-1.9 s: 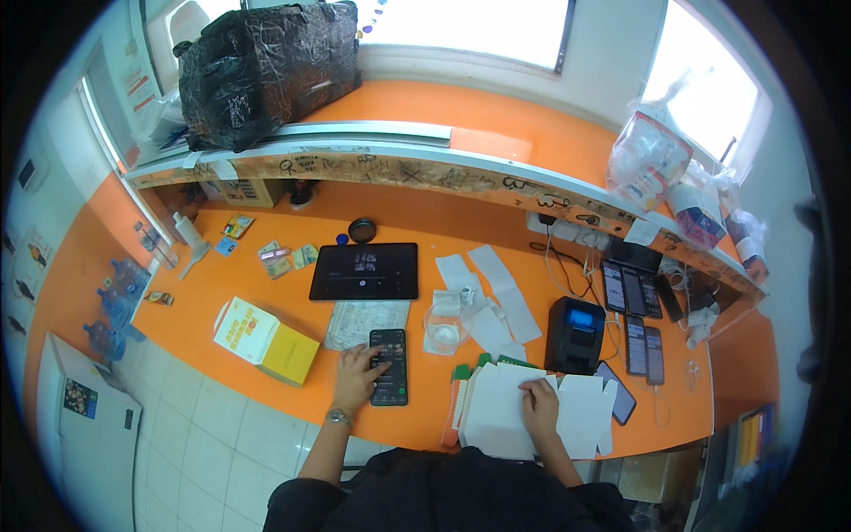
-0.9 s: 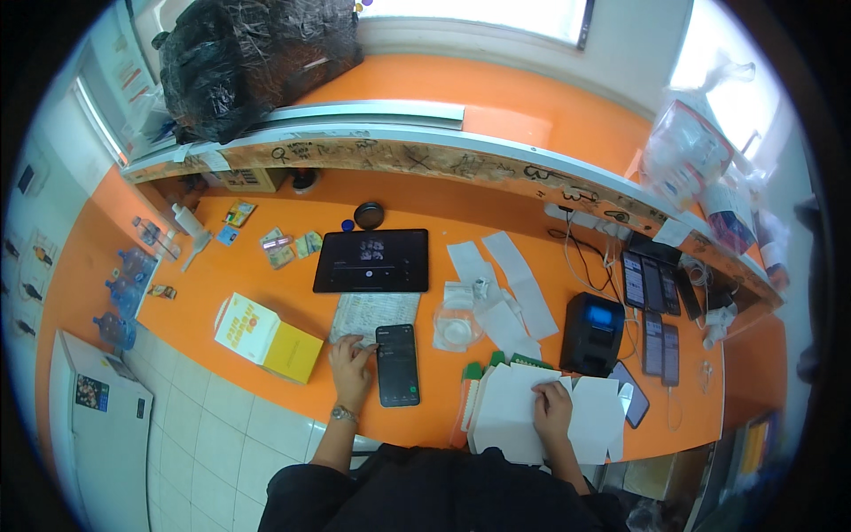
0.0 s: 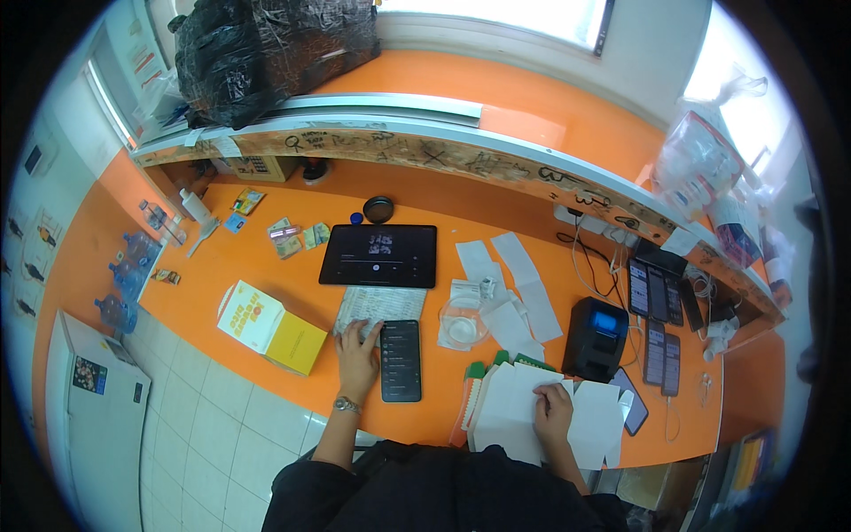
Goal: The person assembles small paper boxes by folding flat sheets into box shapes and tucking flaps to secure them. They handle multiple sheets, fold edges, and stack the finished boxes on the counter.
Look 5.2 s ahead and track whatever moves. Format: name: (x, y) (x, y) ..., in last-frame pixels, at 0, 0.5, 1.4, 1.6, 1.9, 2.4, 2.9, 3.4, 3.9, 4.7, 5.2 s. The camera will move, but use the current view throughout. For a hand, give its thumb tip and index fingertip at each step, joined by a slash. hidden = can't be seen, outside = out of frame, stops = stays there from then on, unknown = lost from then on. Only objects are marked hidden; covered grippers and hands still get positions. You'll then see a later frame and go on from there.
black smartphone: (400, 360) (400, 360) (400, 360) (400, 360) (400, 360) (399, 349) (396, 353) (397, 353) (385, 293) (491, 248) (486, 248)
left hand: (368, 348)/(382, 323) (392, 378)/(369, 339) (390, 375)/(385, 353) (395, 378)/(393, 361) (393, 378)/(387, 359) (419, 375)/(394, 337) (413, 384)/(392, 349) (413, 385)/(386, 346) (382, 327)/(372, 286) (467, 262)/(480, 241) (441, 343)/(452, 330)
right hand: (542, 398)/(539, 393) (542, 398)/(538, 393) (541, 398)/(538, 392) (541, 398)/(537, 393) (539, 399)/(537, 393) (538, 398)/(535, 393) (537, 398)/(535, 393) (537, 399)/(534, 394) (533, 400)/(532, 395) (533, 399)/(533, 393) (499, 311)/(496, 297)

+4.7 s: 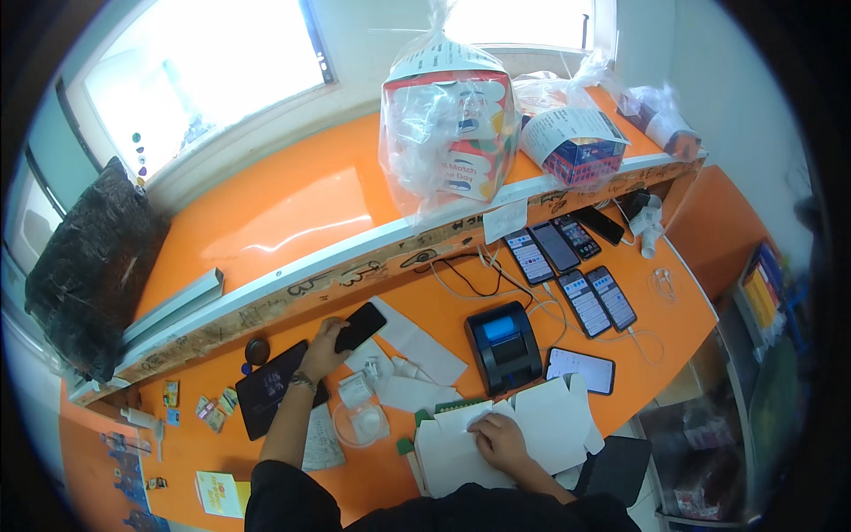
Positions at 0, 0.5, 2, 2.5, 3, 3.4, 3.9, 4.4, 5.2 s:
long white paper strip: (418, 343) (416, 338) (431, 361) (426, 433) (429, 431) (430, 443) (422, 446) (424, 334) (414, 336)
short white paper slip: (406, 392) (406, 392) (406, 392) (406, 392) (406, 392) (406, 392) (406, 392) (406, 392) (415, 345)
left hand: (349, 352)/(347, 326) (343, 456)/(340, 445) (388, 468)/(387, 453) (411, 436)/(395, 401) (395, 436)/(390, 417) (395, 446)/(403, 434) (385, 449)/(401, 442) (357, 468)/(359, 458) (344, 476)/(344, 469)
right hand: (478, 435)/(473, 430) (398, 379)/(387, 370) (429, 363)/(419, 350) (445, 416)/(439, 404) (436, 419)/(433, 408) (425, 422)/(423, 415) (420, 427)/(415, 414) (429, 362)/(426, 345) (417, 348)/(415, 324)

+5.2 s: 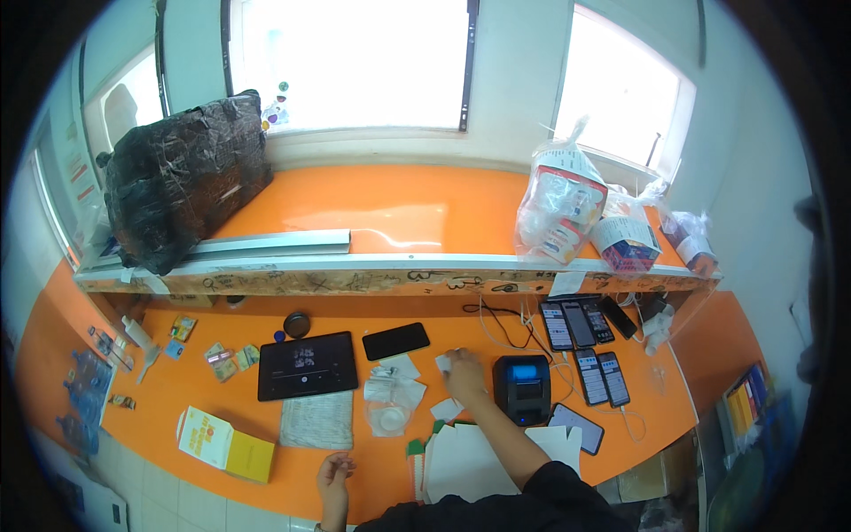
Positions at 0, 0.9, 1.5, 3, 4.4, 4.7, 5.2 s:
printed paper box sheet with white inside: (499, 463) (499, 463) (497, 465) (487, 475) (498, 477) (499, 484) (566, 507)
left hand: (344, 463)/(346, 456) (341, 471)/(342, 465) (397, 483)/(398, 474) (440, 524)/(407, 490) (428, 476)/(427, 467) (414, 469)/(411, 466) (549, 509)/(552, 486)
right hand: (444, 373)/(449, 352) (458, 361)/(460, 364) (553, 455)/(566, 449) (547, 466)/(562, 453) (523, 500)/(522, 491) (499, 520)/(496, 496) (555, 500)/(554, 491)

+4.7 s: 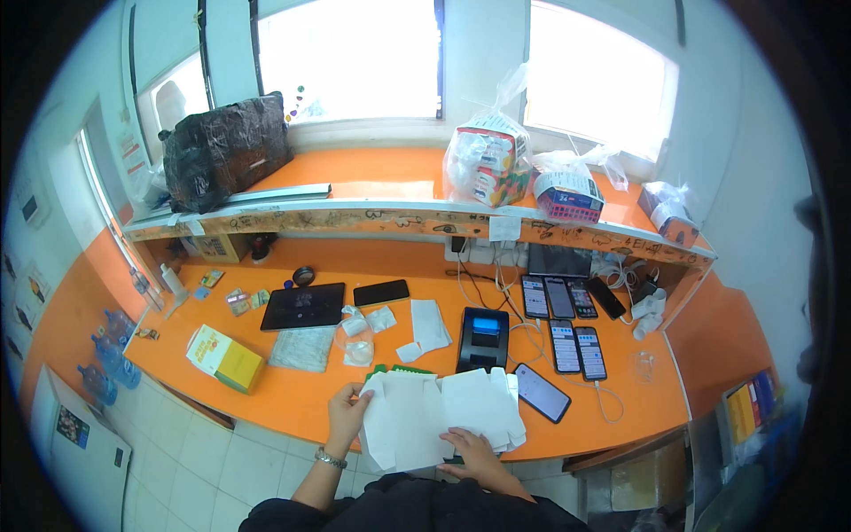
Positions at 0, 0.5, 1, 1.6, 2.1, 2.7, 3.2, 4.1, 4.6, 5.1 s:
printed paper box sheet with white inside: (439, 418) (458, 414) (469, 434) (425, 487) outside outside outside outside outside outside
left hand: (369, 394)/(367, 392) (457, 426)/(456, 396) (455, 440)/(465, 432) (397, 519)/(409, 504) outside outside outside outside outside outside
right hand: (442, 465)/(441, 439) (471, 426)/(471, 415) (467, 454)/(472, 456) (418, 515)/(419, 514) outside outside outside outside outside outside

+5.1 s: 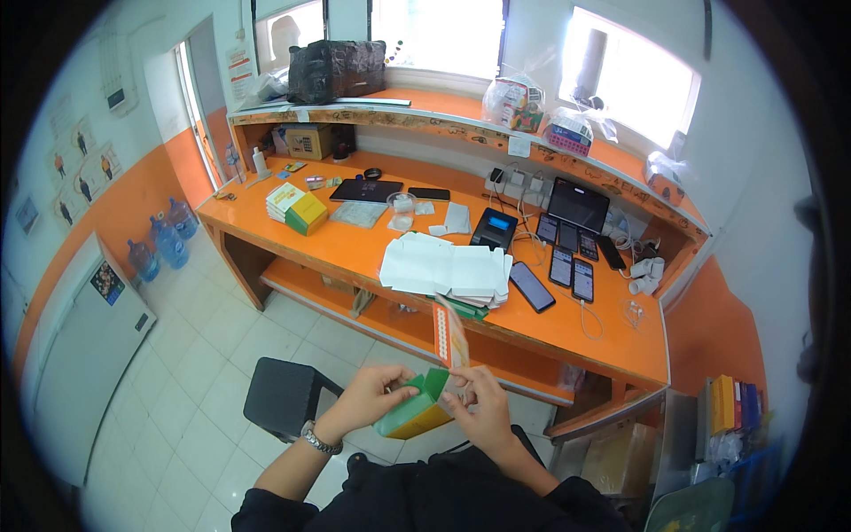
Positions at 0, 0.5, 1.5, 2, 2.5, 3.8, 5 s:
printed paper box sheet with white inside: (428, 395) (423, 404) (417, 373) (404, 400) (391, 397) (433, 406) (428, 410)
left hand: (416, 390)/(418, 384) (419, 400)/(423, 394) (422, 384)/(421, 370) (427, 399)/(421, 381) (433, 425)/(422, 404) (445, 443)/(451, 431) (440, 408)/(441, 399)
right hand: (445, 397)/(452, 373) (436, 396)/(449, 377) (431, 414)/(440, 382) (458, 413)/(460, 403) (441, 413)/(447, 409) (478, 390)/(487, 390) (451, 407)/(454, 405)

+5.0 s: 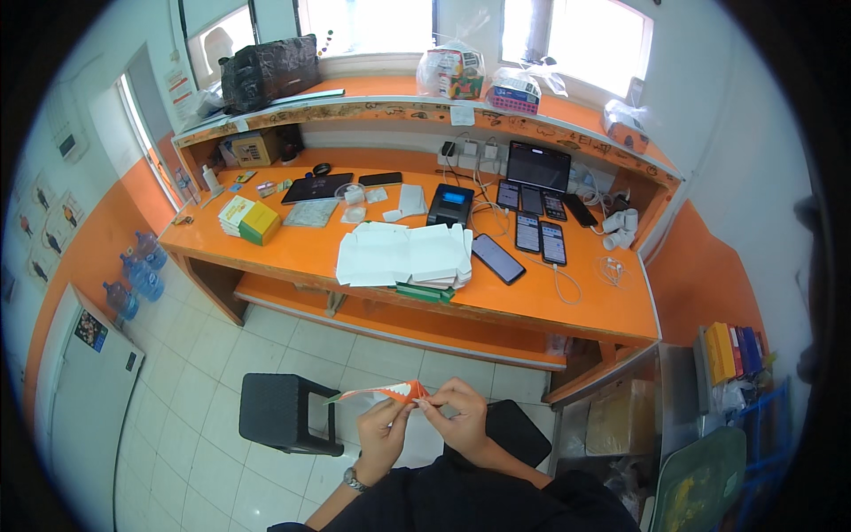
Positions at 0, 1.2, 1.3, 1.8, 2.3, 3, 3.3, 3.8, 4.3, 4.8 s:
printed paper box sheet with white inside: (399, 410) (394, 382) (404, 391) (443, 395) (435, 370) (454, 382) (439, 394) (450, 388) (451, 391) (430, 412)
left hand: (411, 406)/(411, 396) (384, 396)/(393, 378) (363, 393)/(383, 380) (399, 394)/(394, 380) (409, 403)/(408, 402) (415, 414)/(425, 408) (414, 409)/(423, 402) (406, 406)/(405, 409) (410, 416)/(418, 415) (388, 391)/(384, 388)
right hand: (422, 402)/(424, 401) (418, 405)/(419, 394) (433, 386)/(436, 367) (430, 405)/(434, 400) (431, 410)/(434, 411) (434, 419)/(434, 414) (431, 423)/(430, 417) (433, 419)/(434, 417) (424, 422)/(427, 418) (438, 414)/(432, 391)

